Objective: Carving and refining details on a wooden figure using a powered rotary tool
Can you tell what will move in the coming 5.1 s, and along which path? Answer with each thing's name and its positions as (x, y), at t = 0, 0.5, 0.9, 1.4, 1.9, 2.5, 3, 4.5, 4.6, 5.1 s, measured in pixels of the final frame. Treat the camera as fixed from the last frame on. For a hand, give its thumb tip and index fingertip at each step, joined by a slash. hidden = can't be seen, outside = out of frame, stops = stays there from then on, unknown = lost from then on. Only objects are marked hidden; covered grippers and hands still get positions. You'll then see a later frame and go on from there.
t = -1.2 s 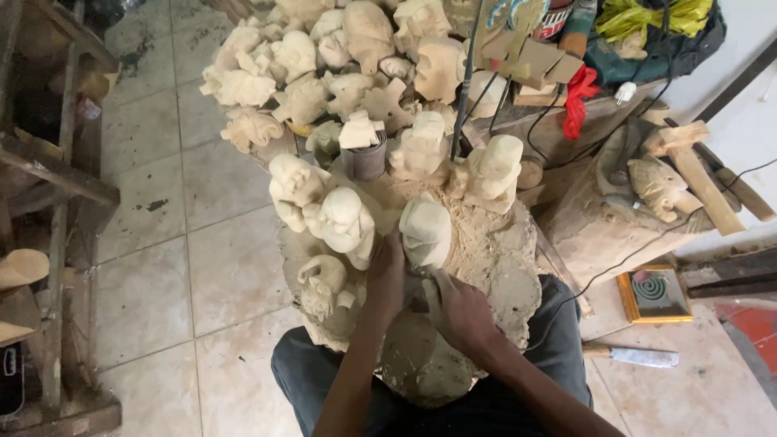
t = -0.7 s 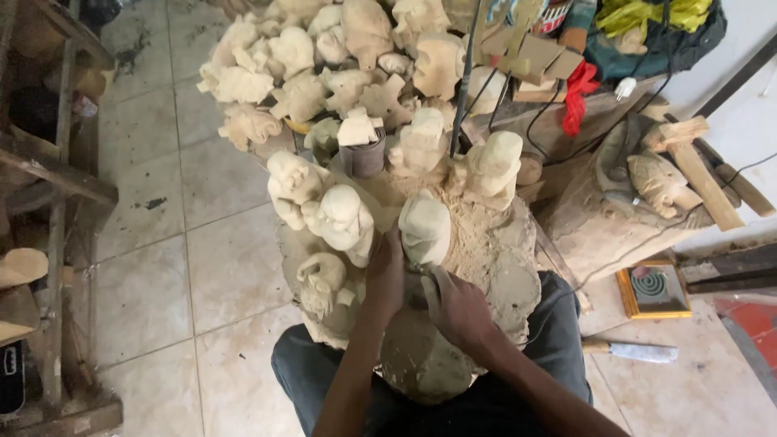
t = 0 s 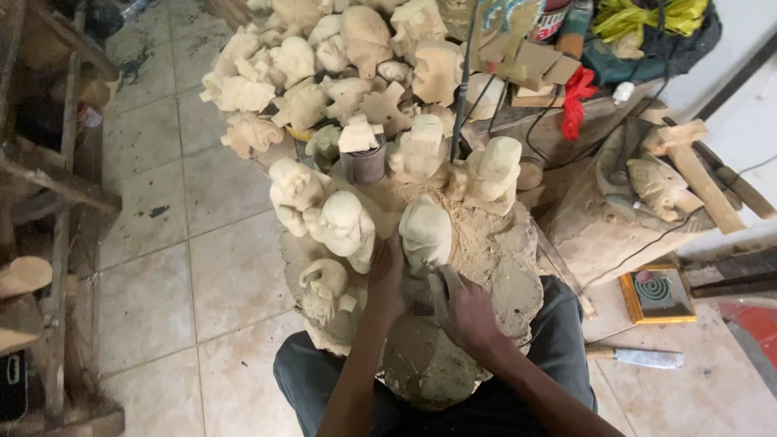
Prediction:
left hand: (430, 281)/(401, 219) (420, 275)/(398, 217) (411, 248)/(404, 223) (411, 264)/(398, 224) (413, 243)/(395, 214) (432, 274)/(397, 221) (429, 277)/(399, 223) (403, 263)/(398, 215) (399, 266)/(398, 214) (416, 265)/(399, 220)
right hand: (426, 278)/(432, 279) (425, 286)/(434, 276) (420, 289)/(431, 280) (426, 287)/(428, 279) (419, 312)/(439, 289) (422, 286)/(431, 283) (426, 284)/(426, 273) (430, 296)/(435, 272) (433, 289)/(435, 264) (427, 286)/(431, 271)

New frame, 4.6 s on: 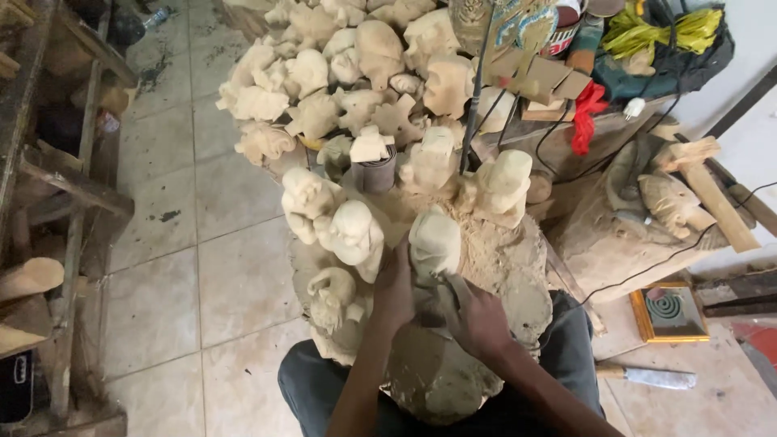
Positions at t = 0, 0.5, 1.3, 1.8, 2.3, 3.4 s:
left hand: (409, 277)/(409, 225) (426, 276)/(409, 231) (440, 287)/(411, 232) stops
right hand: (442, 300)/(444, 276) (436, 298)/(440, 283) (444, 283)/(443, 281) (442, 286)/(444, 281) (440, 290)/(437, 284) (446, 288)/(453, 275)

